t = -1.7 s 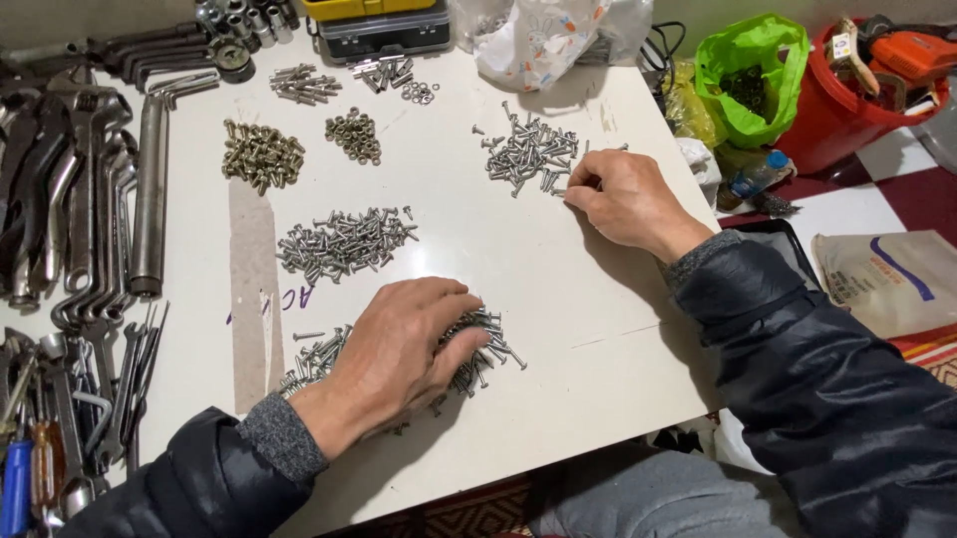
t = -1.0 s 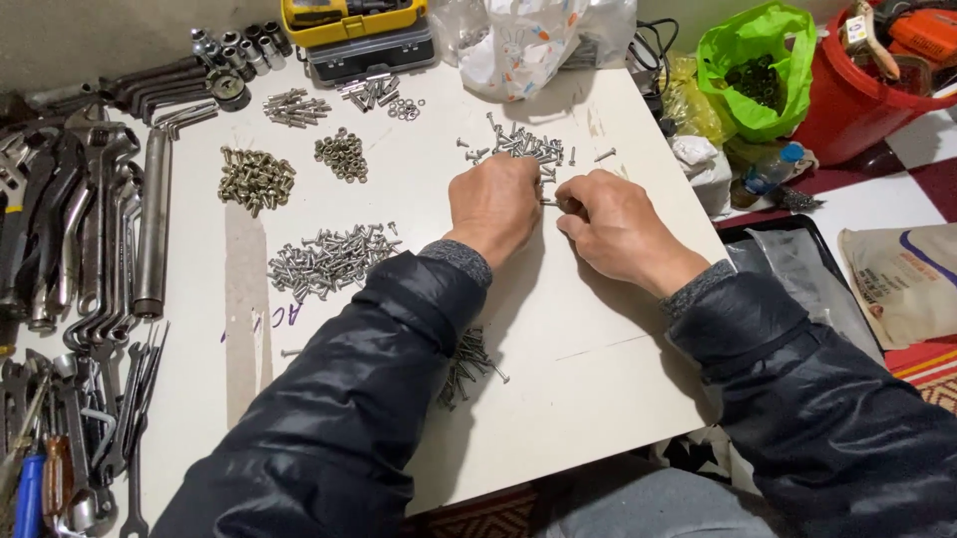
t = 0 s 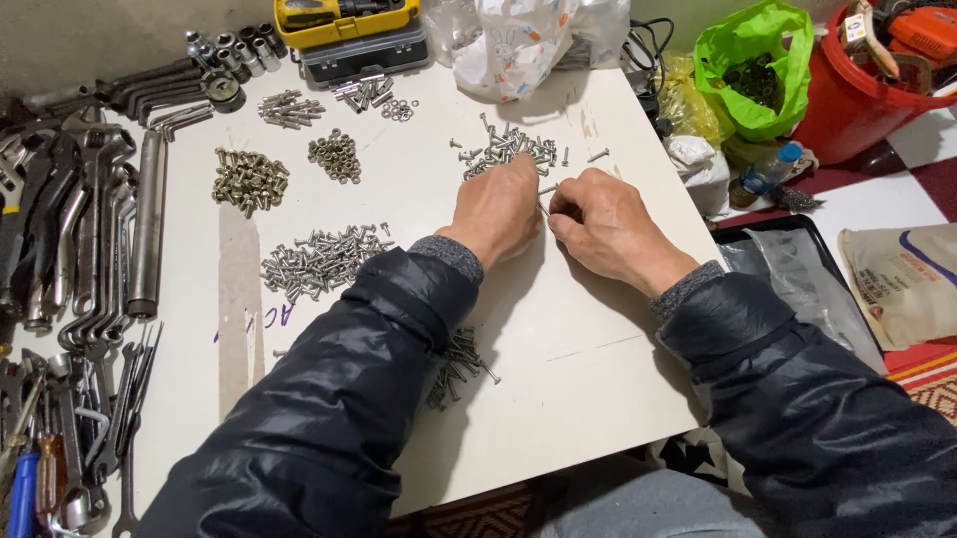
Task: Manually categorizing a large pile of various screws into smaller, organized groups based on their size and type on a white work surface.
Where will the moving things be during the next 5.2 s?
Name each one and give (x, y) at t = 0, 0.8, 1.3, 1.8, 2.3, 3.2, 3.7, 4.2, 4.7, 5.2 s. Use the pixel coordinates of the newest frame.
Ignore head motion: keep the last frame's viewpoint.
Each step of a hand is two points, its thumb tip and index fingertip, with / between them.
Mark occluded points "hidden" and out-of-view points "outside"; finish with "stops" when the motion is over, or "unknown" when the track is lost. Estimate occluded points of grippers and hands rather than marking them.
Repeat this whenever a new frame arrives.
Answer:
small bunch of silver screws: hidden (467, 288) (401, 284) (435, 291) (427, 285) (366, 267) hidden hidden hidden hidden
few long silver screws: hidden hidden (546, 214) (550, 216) (545, 215) (528, 223) (401, 337) hidden hidden hidden
left hand: (524, 206)/(520, 190) (450, 301)/(465, 280) (388, 292)/(415, 271) (419, 293)/(447, 276) (417, 289)/(442, 269) (348, 267)/(361, 248) (359, 369)/(373, 357) (384, 365)/(392, 341) (423, 375)/(421, 362) (427, 373)/(426, 368)
right hand: (556, 219)/(552, 213) (537, 193)/(541, 194) (550, 176)/(548, 166) (563, 225)/(553, 209) (556, 221)/(548, 211) (539, 229)/(545, 228) (412, 339)/(418, 341) (463, 292)/(449, 280) (553, 200)/(558, 202) (630, 139)/(621, 121)

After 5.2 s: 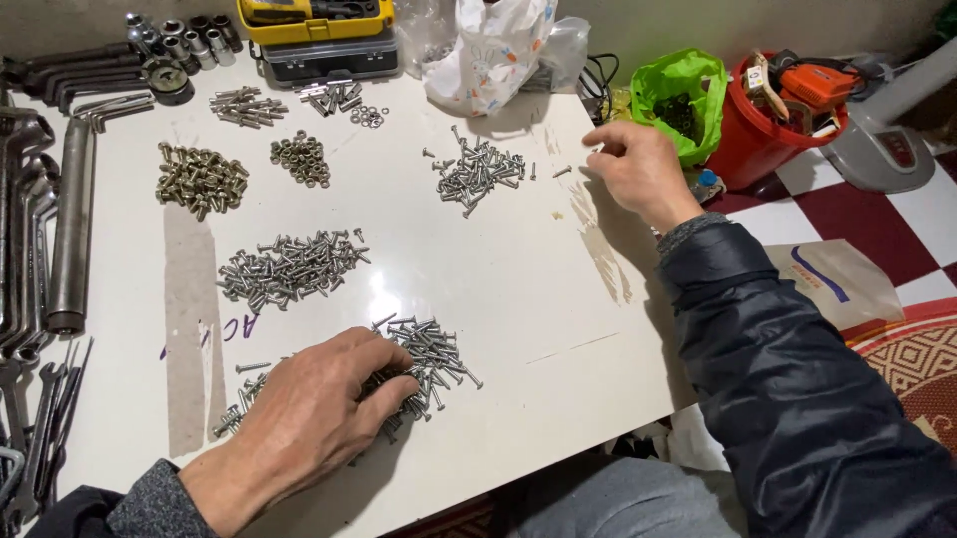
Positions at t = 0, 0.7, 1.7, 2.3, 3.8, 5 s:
left hand: (408, 383)/(403, 379) (410, 392)/(405, 386) (376, 368)/(378, 367) (413, 254)/(409, 246) (425, 184)/(431, 177) (238, 275)/(242, 283)
right hand: (595, 162)/(587, 146) (564, 177)/(558, 162) (489, 184)/(482, 171) (506, 200)/(497, 181) (508, 244)/(507, 244) (491, 247)/(496, 245)

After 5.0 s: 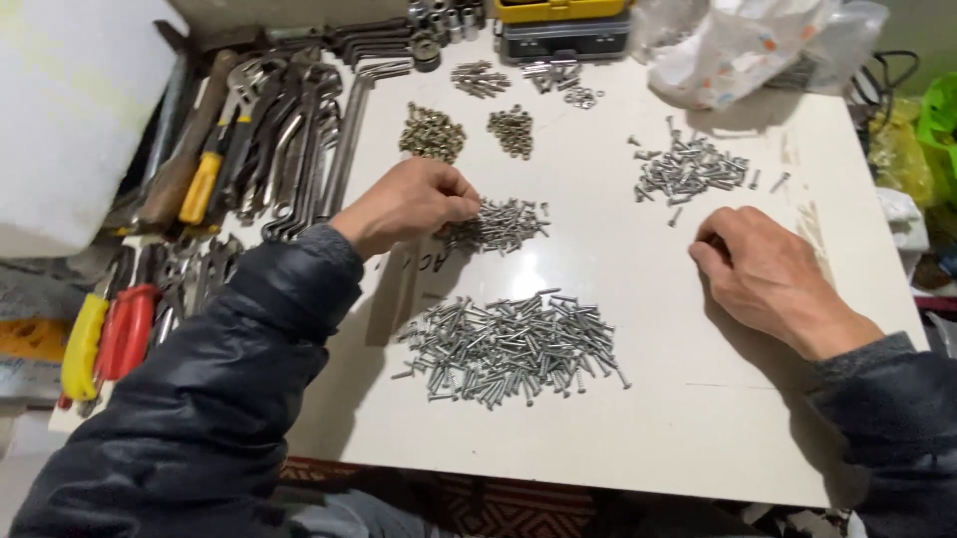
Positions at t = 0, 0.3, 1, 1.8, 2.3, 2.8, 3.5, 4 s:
small bunch of long silver screws: hidden hidden (698, 216) (688, 223) (693, 221) (691, 220) (650, 250) (624, 277)
left hand: (474, 212)/(473, 219) (475, 209)/(475, 208) (579, 300)/(580, 298) (568, 311)/(565, 310) (555, 314)/(555, 306) (554, 317)/(554, 310) (555, 317)/(557, 302) (554, 316)/(557, 293)
right hand: (701, 249)/(706, 249) (700, 253)/(706, 254) (710, 229)/(708, 209) (701, 232)/(685, 215) (720, 230)/(713, 206) (707, 229)/(704, 200) (666, 253)/(656, 245) (644, 278)/(632, 265)

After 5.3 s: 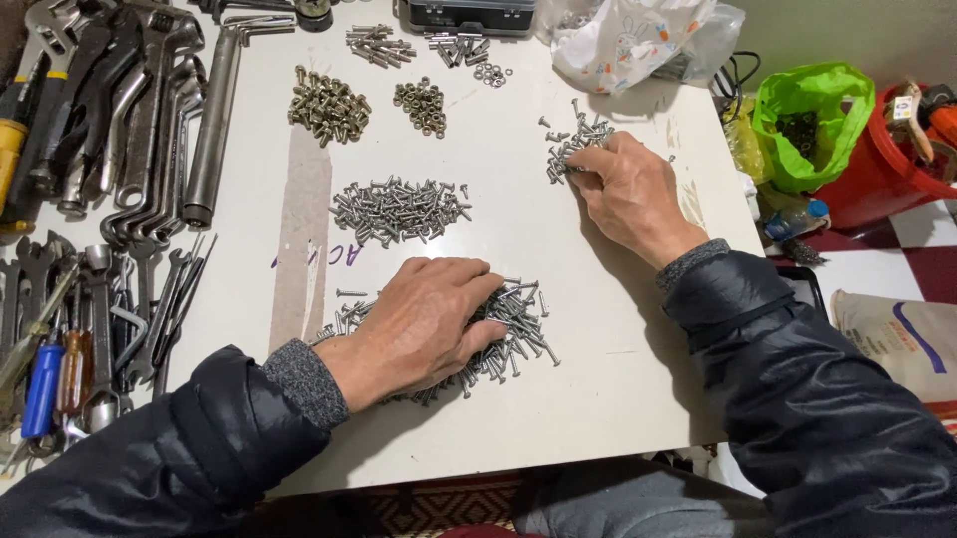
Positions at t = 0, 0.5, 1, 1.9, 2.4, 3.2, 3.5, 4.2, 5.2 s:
short silver screw: hidden hidden (551, 176) (492, 193) (465, 195) stops
left hand: (505, 326)/(496, 281) (502, 326)/(490, 286) (503, 330)/(491, 287) (497, 335)/(484, 300) (499, 335)/(483, 302) (495, 332)/(490, 292) stops
right hand: (582, 172)/(568, 164) (583, 176)/(575, 166) (562, 178)/(553, 174) (497, 199)/(499, 189) (489, 179)/(475, 163) (595, 174)/(580, 163) (582, 185)/(568, 175) (555, 178)/(553, 175) (552, 174)/(560, 148)

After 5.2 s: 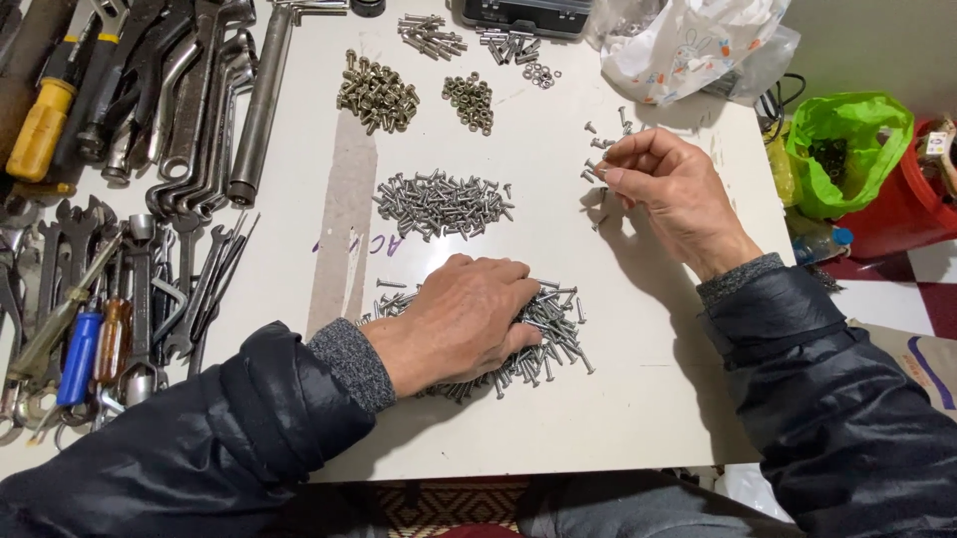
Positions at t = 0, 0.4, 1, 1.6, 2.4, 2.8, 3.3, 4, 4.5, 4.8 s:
short silver screw: (594, 167) (529, 183) hidden hidden hidden hidden hidden hidden hidden hidden
right hand: (602, 176)/(612, 151) (530, 196)/(537, 168) (638, 202)/(634, 177) (610, 196)/(605, 183) (514, 196)/(507, 183) (665, 189)/(658, 168) (643, 193)/(633, 183) (507, 204)/(508, 196) (612, 199)/(620, 178) (605, 211)/(614, 195)

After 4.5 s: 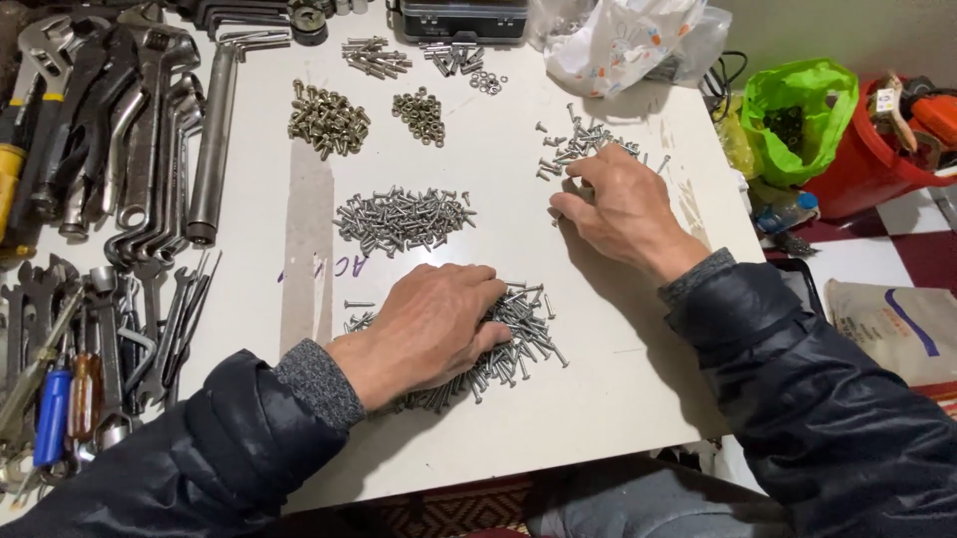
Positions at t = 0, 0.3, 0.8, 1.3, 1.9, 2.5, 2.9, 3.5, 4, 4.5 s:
silver screw: (555, 220) (553, 224) (533, 277) (544, 278) (544, 278) (544, 278) (544, 278) (544, 278) (544, 278) hidden
short silver screw: hidden hidden hidden hidden (539, 189) (547, 206) stops
long silver screw: hidden hidden hidden hidden hidden (570, 211) (571, 210) (555, 225) (557, 244) hidden
long silver screw: hidden hidden hidden hidden hidden hidden hidden hidden (567, 164) (555, 242)
right hand: (562, 194)/(568, 173) (556, 207)/(564, 190) (548, 272)/(530, 277) (573, 172)/(570, 159) (566, 185)/(557, 175) (596, 193)/(584, 183) (579, 196)/(571, 188) (565, 229)/(559, 224) (590, 187)/(575, 177) (575, 239)/(569, 235)

